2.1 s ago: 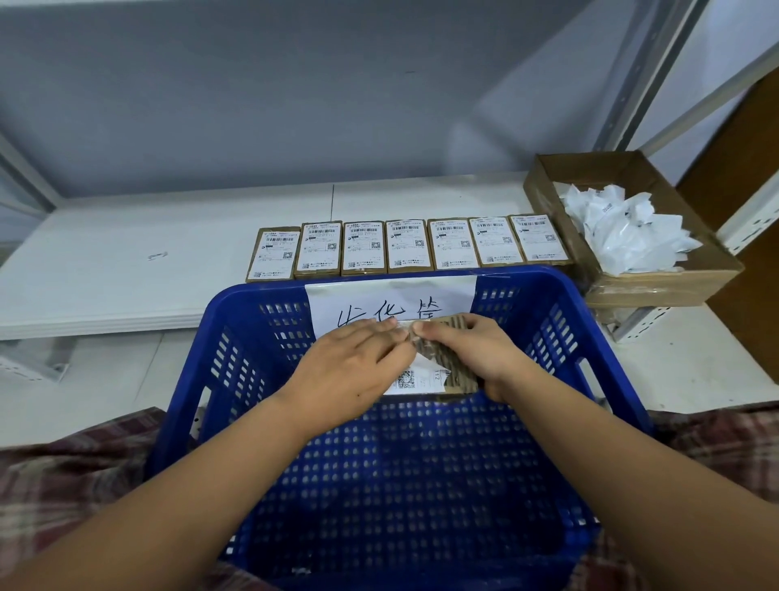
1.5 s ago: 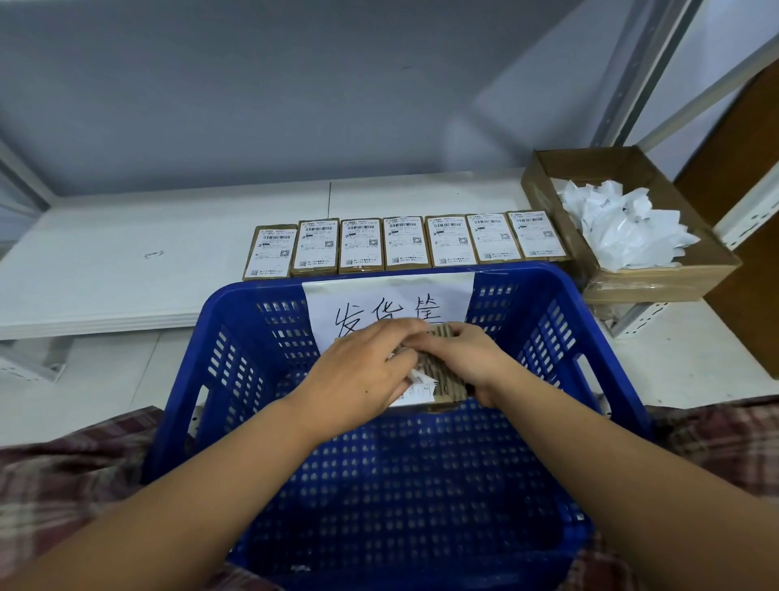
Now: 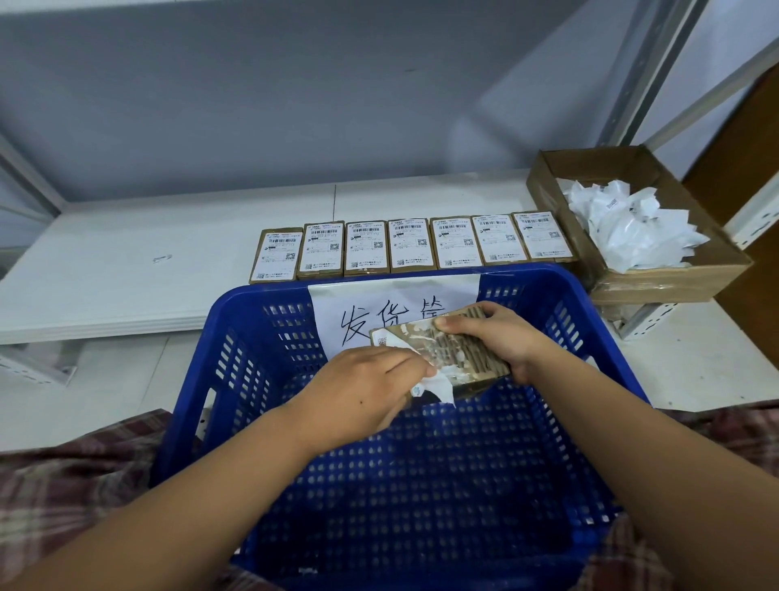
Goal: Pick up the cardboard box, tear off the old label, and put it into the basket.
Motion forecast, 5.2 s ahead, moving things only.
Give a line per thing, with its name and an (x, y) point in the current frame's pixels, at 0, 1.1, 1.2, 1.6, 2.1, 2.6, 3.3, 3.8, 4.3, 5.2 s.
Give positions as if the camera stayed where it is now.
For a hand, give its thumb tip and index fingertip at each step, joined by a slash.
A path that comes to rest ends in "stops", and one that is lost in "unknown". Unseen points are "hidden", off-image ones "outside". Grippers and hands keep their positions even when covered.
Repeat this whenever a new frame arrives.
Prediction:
small taped cardboard box: (448, 355) (440, 344) (440, 343) (440, 358) (426, 391) (384, 420) (409, 386) (408, 324) (463, 286) (513, 297)
old white shipping label: (416, 369) (341, 312) (339, 310) (349, 302) (378, 320) (367, 323) (411, 285) (498, 282) (606, 243) hidden
left hand: (405, 380)/(427, 372) (358, 318)/(344, 278) (357, 313)/(343, 268) (381, 330)/(351, 264) (376, 331)/(376, 311) (376, 317)/(349, 335) (419, 390)/(406, 320) (418, 313)/(383, 310) (460, 274)/(457, 292) (502, 274)/(511, 306)
right hand: (432, 324)/(450, 318) (439, 315)/(454, 308) (437, 315)/(455, 303) (427, 333)/(447, 306) (408, 378)/(409, 323) (378, 442)/(372, 294) (393, 360)/(416, 262) (505, 271)/(505, 279) (603, 237)/(603, 236) (600, 264)/(598, 231)

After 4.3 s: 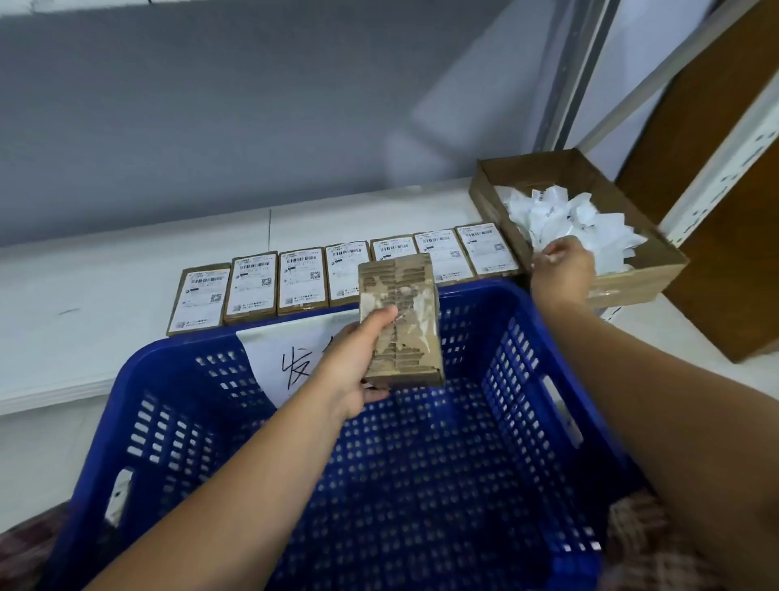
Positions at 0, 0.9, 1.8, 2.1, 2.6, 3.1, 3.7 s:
small taped cardboard box: (402, 320) (458, 327) (438, 333) (424, 329) (370, 309) (240, 294) (88, 262)
left hand: (396, 310)/(398, 327) (443, 303)/(457, 337) (422, 309)/(436, 341) (406, 306)/(421, 337) (356, 281)/(371, 310) (215, 310)/(214, 310) (47, 276)/(76, 279)
right hand: (544, 252)/(544, 249) (547, 275)/(541, 242) (542, 261)/(550, 241) (548, 263)/(552, 252) (415, 278)/(412, 300) (267, 288)/(275, 293) (143, 322)/(149, 276)

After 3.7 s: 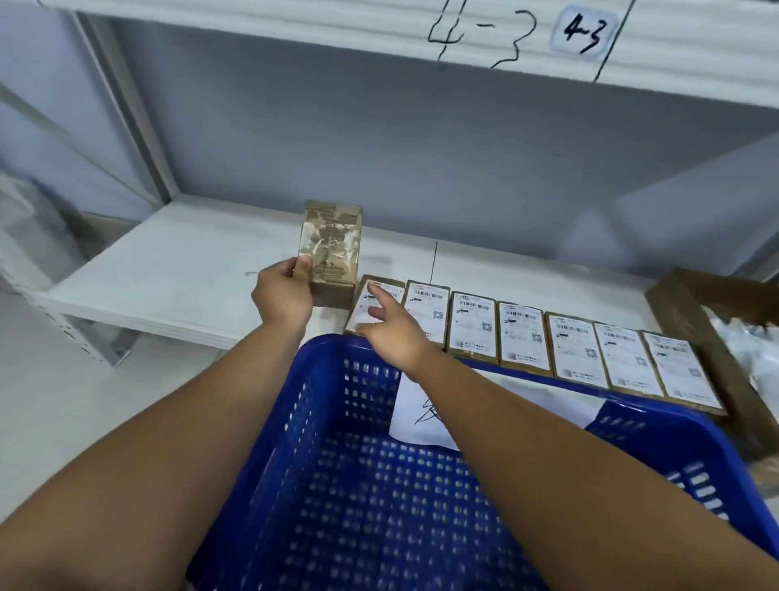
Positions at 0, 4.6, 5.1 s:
small taped cardboard box: (330, 252) (326, 293) (326, 293)
right hand: (356, 323)/(368, 281) (382, 448)/(377, 457) (386, 448)/(383, 457)

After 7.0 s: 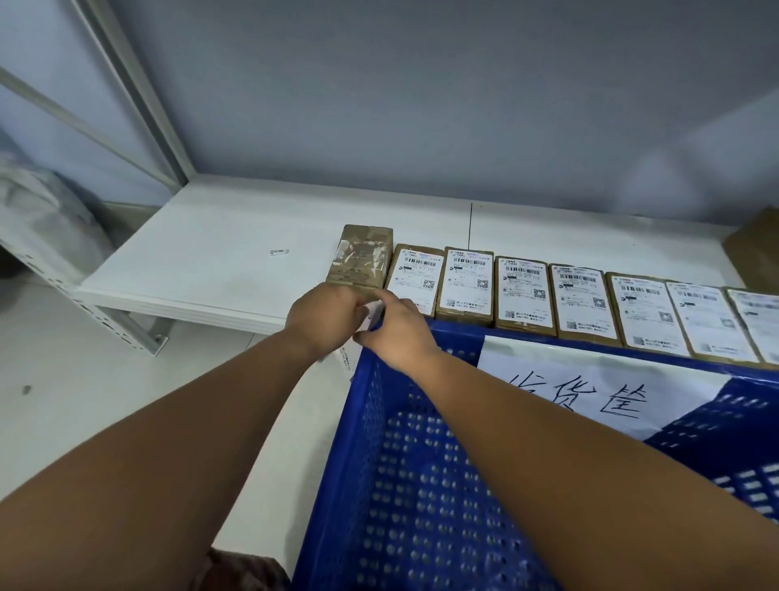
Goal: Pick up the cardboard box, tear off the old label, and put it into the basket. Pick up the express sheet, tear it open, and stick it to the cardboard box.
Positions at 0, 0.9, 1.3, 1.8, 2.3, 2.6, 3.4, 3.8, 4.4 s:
new white express label: (371, 316) (434, 280) (427, 341) (444, 358) (450, 359) (456, 359) (452, 370) (450, 376) (504, 346)
strip of spare express labels: (344, 358) (358, 355) (373, 360) (370, 354) (359, 363) (340, 369) hidden hidden (324, 421)
left hand: (356, 301)/(377, 293) (378, 293)/(387, 289) (400, 319)/(401, 322) (416, 308)/(411, 319) (382, 307)/(385, 314) (338, 311)/(336, 319) (365, 376)/(374, 379) (357, 369)/(365, 375) (494, 269)/(507, 295)
right hand: (357, 332)/(370, 287) (391, 310)/(396, 294) (439, 300)/(446, 250) (409, 314)/(410, 310) (437, 310)/(434, 324) (471, 310)/(476, 323) (458, 317)/(460, 334) (456, 321)/(451, 342) (542, 295)/(523, 318)

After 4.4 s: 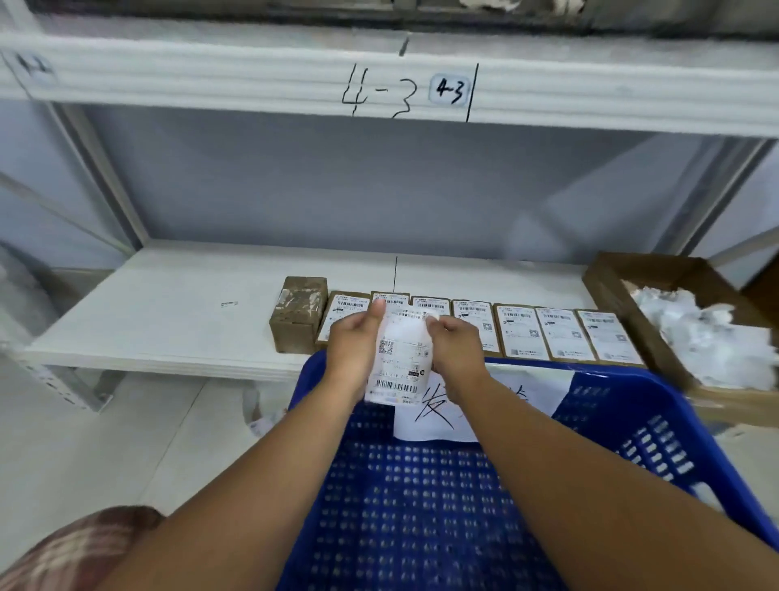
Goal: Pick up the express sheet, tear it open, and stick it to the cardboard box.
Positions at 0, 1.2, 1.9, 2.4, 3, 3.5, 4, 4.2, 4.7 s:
new white express label: (400, 356) (493, 341) (477, 359) (482, 388) (484, 425) (494, 456) (494, 466) (503, 470) (493, 404)
left hand: (385, 300)/(398, 318) (499, 364)/(499, 356) (463, 363)/(480, 360) (484, 370)/(498, 366) (492, 377)/(510, 378) (505, 391)/(516, 395) (507, 408)/(517, 411) (510, 406)/(515, 416) (459, 381)/(473, 392)
right hand: (425, 317)/(415, 336) (526, 363)/(525, 363) (482, 371)/(461, 369) (499, 360)/(479, 372) (506, 380)/(497, 387) (516, 396)/(504, 405) (511, 414)/(509, 427) (509, 419)/(513, 434) (539, 411)/(552, 432)

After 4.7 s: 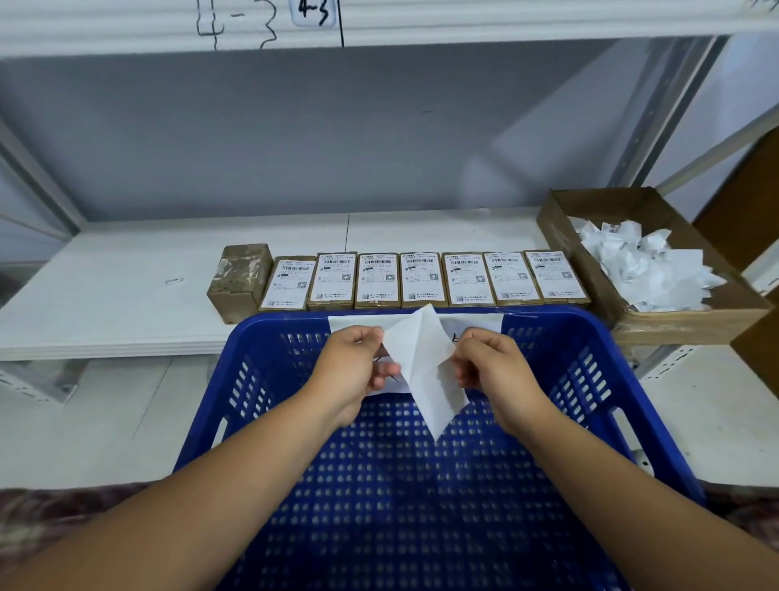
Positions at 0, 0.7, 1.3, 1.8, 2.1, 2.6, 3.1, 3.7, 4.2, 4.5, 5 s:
new white express label: (410, 347) (416, 338) (386, 300) (467, 298) (525, 272) (540, 307) (560, 316) (490, 261) (394, 236) (378, 238) (349, 256)
white label backing paper: (441, 392) (449, 344) (523, 367) (659, 254) (673, 260) (654, 272) (662, 270) (646, 275) stops
left hand: (378, 329)/(392, 338) (405, 334)/(405, 337) (349, 297)/(351, 299) (463, 299)/(474, 292) (506, 262)/(515, 274) (521, 309)/(510, 285) (528, 334)/(538, 334) (459, 280)/(439, 257) (355, 250)/(340, 224) (298, 254)/(295, 242) (262, 281)/(222, 269)
right hand: (457, 350)/(463, 367) (439, 340)/(446, 358) (531, 357)/(530, 361) (613, 278)/(651, 259) (629, 282)/(661, 279) (617, 287)/(621, 287) (612, 292)/(616, 286) (528, 231)/(504, 271) (409, 247)/(412, 250) (395, 244)/(391, 250) (366, 263)/(360, 266)

